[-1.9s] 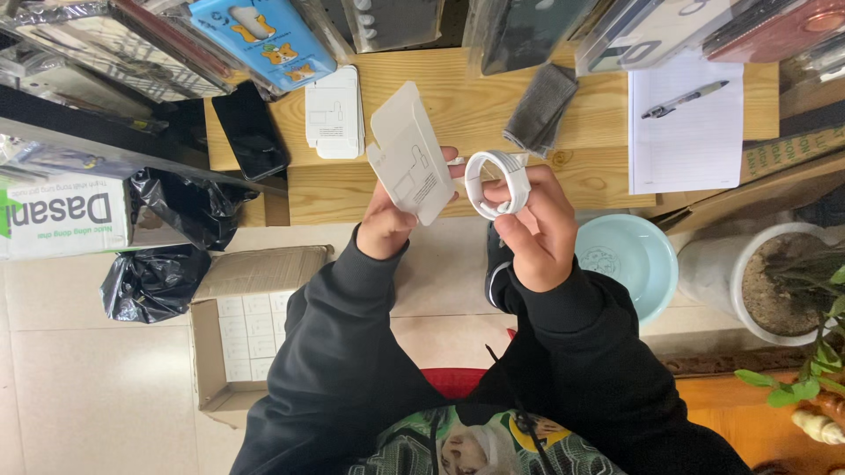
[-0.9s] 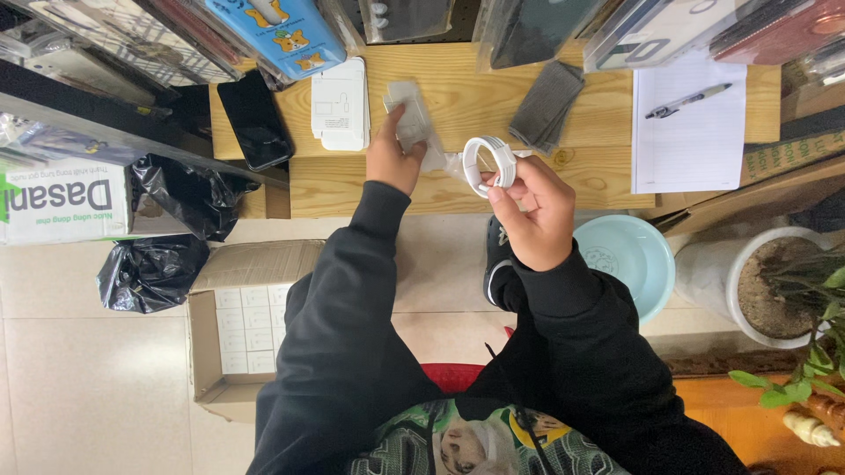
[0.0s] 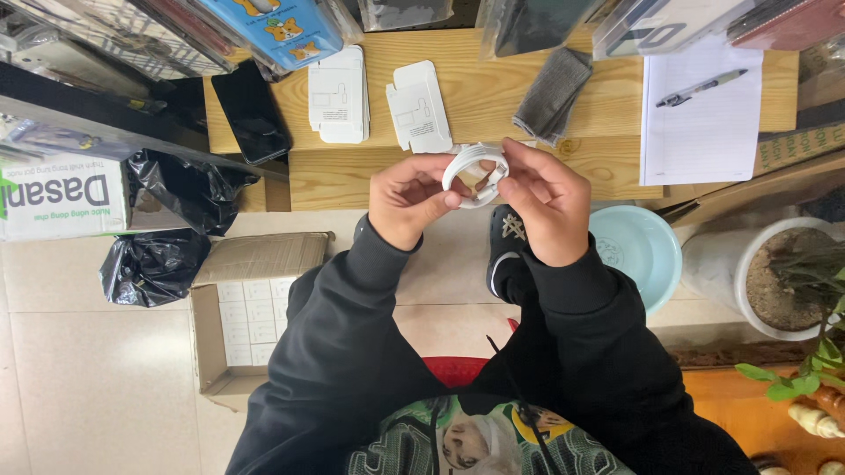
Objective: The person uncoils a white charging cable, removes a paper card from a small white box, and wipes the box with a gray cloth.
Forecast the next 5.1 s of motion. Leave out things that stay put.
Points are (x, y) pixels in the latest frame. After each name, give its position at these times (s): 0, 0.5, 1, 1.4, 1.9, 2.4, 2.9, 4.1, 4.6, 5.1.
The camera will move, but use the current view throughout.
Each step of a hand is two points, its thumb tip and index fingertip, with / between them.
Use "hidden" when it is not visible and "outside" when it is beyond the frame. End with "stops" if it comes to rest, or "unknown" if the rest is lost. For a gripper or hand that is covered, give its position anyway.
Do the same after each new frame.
coiled white charging cable: (475, 175) (481, 169) (495, 170) (494, 172) (503, 194) (503, 191) (477, 163) (472, 181) (467, 196) (473, 205)
left hand: (462, 199)/(457, 160) (472, 197)/(459, 161) (480, 201)/(470, 176) (485, 193)/(469, 169) (490, 205)/(496, 172) (486, 205)/(491, 171) (477, 191)/(455, 152) (465, 183)/(462, 165) (454, 175)/(457, 179) (457, 189)/(451, 184)
right hand: (503, 181)/(508, 143) (500, 178)/(520, 142) (508, 169)/(523, 148) (534, 171)/(539, 163) (519, 186)/(525, 187) (521, 179)/(537, 174) (502, 170)/(514, 156) (479, 177)/(485, 164) (485, 177)/(466, 164) (483, 230)/(478, 179)

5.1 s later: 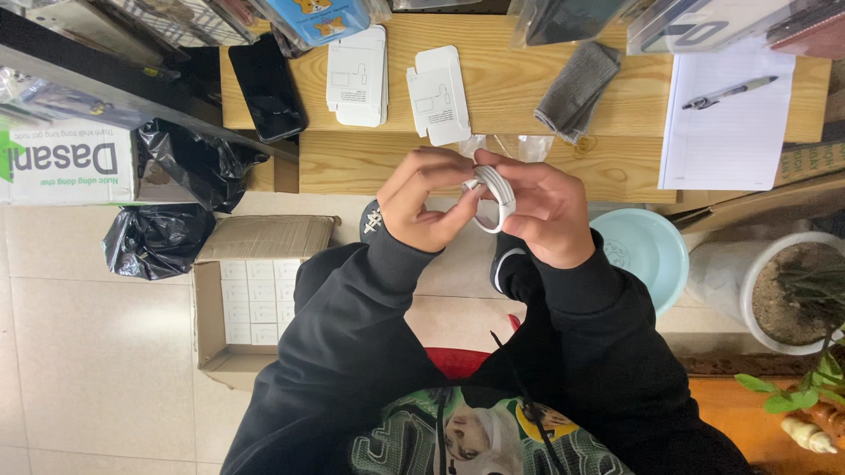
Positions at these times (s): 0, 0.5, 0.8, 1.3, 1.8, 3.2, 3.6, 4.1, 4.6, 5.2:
coiled white charging cable: (492, 198) (483, 200) (476, 199) (475, 197) (496, 184) (503, 159) (525, 113) (506, 105) stops
small white cardboard box: (438, 95) (438, 95) (438, 95) (438, 95) (438, 95) (438, 95) (438, 95) (440, 98) (468, 118) (440, 138)
left hand: (479, 180)/(474, 175) (476, 191)/(473, 177) (473, 185)/(466, 168) (471, 181)/(463, 165) (488, 183)/(488, 170) (486, 170)/(480, 134) (429, 126)/(411, 114) (433, 130)/(416, 133) (466, 165)/(460, 147) (398, 142)/(472, 114)
right hand: (499, 224)/(499, 171) (485, 237)/(501, 170) (477, 237)/(492, 169) (479, 235)/(492, 170) (506, 206)/(509, 155) (537, 151)/(522, 146) (548, 102)/(542, 107) (515, 110)/(523, 110) (472, 133)/(498, 99) outside/(396, 448)

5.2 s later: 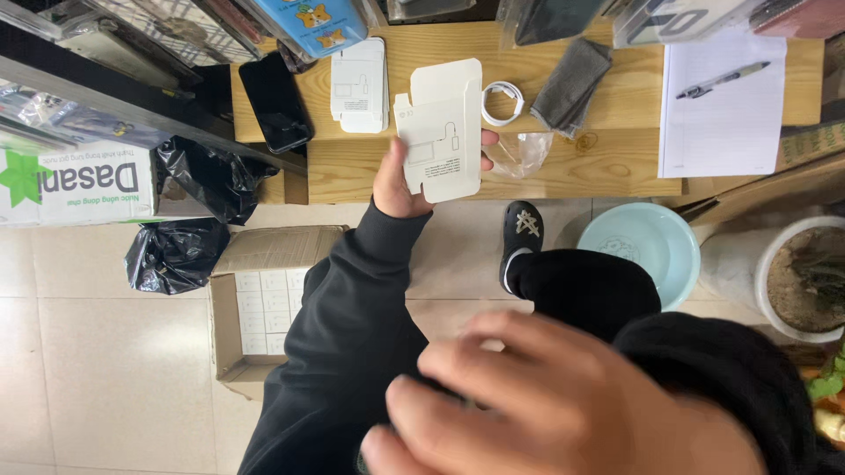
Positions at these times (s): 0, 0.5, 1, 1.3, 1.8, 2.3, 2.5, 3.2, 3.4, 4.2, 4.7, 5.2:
small white cardboard box: (440, 132) (433, 142) (416, 142) (430, 141) (465, 145) (477, 155) (492, 157) (502, 175) (503, 175) (505, 161) (454, 127) (462, 134)
left hand: (400, 138)/(470, 110) (392, 138)/(488, 130) (393, 125)/(486, 110) (403, 135)/(485, 115) (452, 184)/(485, 116) (460, 182)/(484, 124) (470, 198)/(488, 132) (472, 206)/(500, 154) (476, 207)/(501, 157) (477, 188)/(499, 143) (413, 140)/(446, 102) (427, 138)/(453, 108)
right hand: (388, 442)/(404, 407) outside/(341, 408) (655, 391)/(654, 374) (564, 247)/(577, 218) (464, 174)/(493, 109) (474, 174)/(490, 125) (477, 176)/(494, 142) (487, 188)/(499, 168) (490, 187)/(502, 177) (489, 171)/(500, 153) (463, 176)/(479, 117) (468, 169)/(475, 142)

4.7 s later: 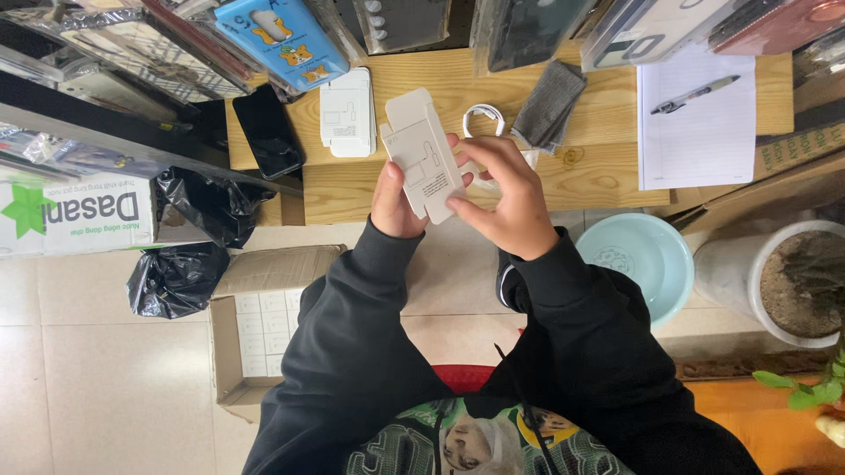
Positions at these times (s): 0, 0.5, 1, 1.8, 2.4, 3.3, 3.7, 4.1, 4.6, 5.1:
small white cardboard box: (424, 157) (432, 162) (426, 162) (416, 156) (437, 179) (444, 192) (448, 194) (454, 193) (453, 188) (449, 177)
left hand: (398, 165)/(429, 128) (411, 163)/(436, 133) (411, 164)/(436, 137) (419, 176)/(421, 123) (467, 225)/(428, 132) (467, 242)/(437, 146) (474, 247)/(446, 151) (475, 242)/(451, 150) (475, 231)/(453, 145) (455, 224)/(452, 183)
right hand: (446, 197)/(457, 142) (451, 191)/(455, 166) (462, 178)/(453, 187) (452, 188)/(449, 183) (556, 158)/(518, 117) (584, 147)/(534, 105) (605, 142)/(540, 104) (612, 143)/(548, 104) (554, 145)/(515, 119) (470, 187)/(477, 153)

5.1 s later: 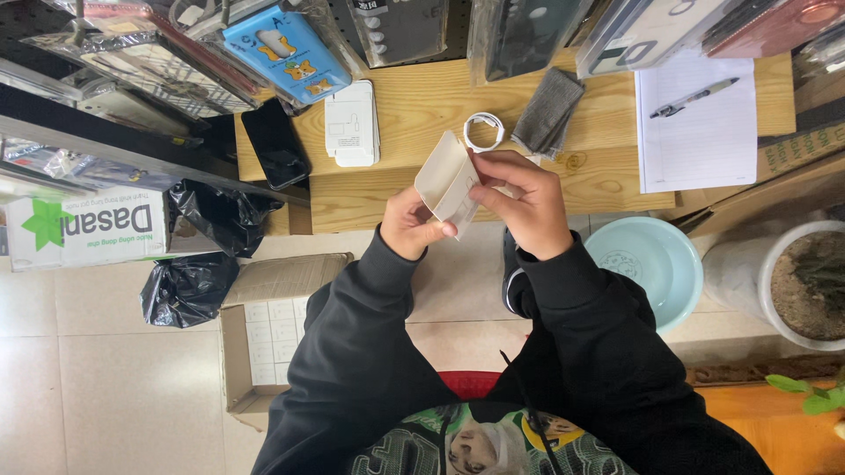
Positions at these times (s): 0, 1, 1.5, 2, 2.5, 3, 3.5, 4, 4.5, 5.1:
small white cardboard box: (449, 183) (452, 177) (463, 181) (469, 179) (469, 159) (466, 161) (464, 176) (459, 179) (467, 184) (466, 162)
left hand: (456, 230)/(452, 190) (446, 188)/(448, 176) (454, 193)/(445, 183) (461, 190)/(455, 183) (464, 183)/(455, 168) (457, 179)/(449, 166) (457, 186)/(448, 160) (451, 190)/(446, 182) (451, 191)/(444, 186) (457, 193)/(447, 172)
right hand: (468, 193)/(475, 160) (471, 182)/(472, 191) (479, 183)/(487, 199) (499, 170)/(507, 188) (482, 166)/(489, 185) (476, 178)/(481, 188) (482, 178)/(482, 157) (483, 176)/(475, 169) (486, 177)/(482, 170) (483, 169)/(488, 182)

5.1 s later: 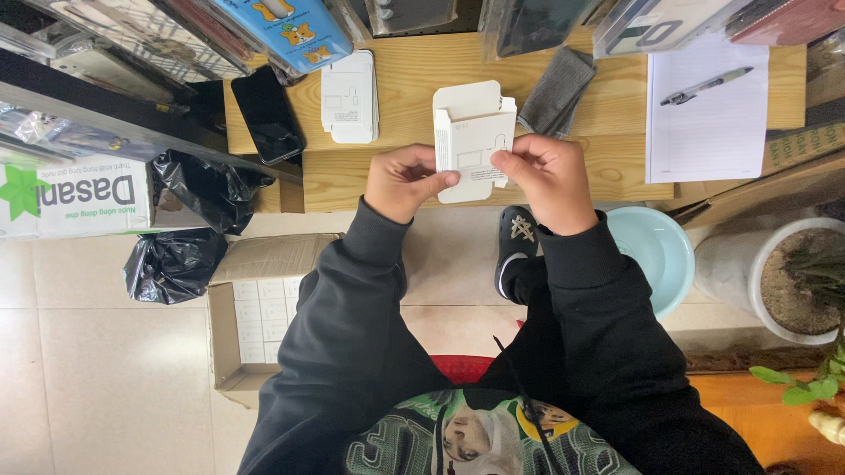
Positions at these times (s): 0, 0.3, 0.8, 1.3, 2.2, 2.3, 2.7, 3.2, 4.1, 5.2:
small white cardboard box: (473, 142) (473, 142) (466, 129) (475, 155) (473, 156) (473, 156) (472, 156) (472, 146) (470, 178) (467, 213)
left hand: (461, 175)/(452, 153) (465, 172)/(454, 159) (456, 159)/(444, 144) (455, 160)/(449, 129) (455, 161)/(455, 142) (456, 163)/(457, 144) (457, 164)/(457, 147) (457, 167)/(447, 136) (456, 188)/(454, 157) (463, 202)/(449, 192)
right hand: (491, 151)/(495, 165) (492, 149)/(496, 164) (483, 157)/(483, 159) (486, 158)/(490, 141) (489, 157)/(490, 146) (489, 158)/(491, 147) (490, 161)/(491, 147) (490, 156)/(501, 131) (492, 167)/(492, 152) (483, 191)/(489, 194)

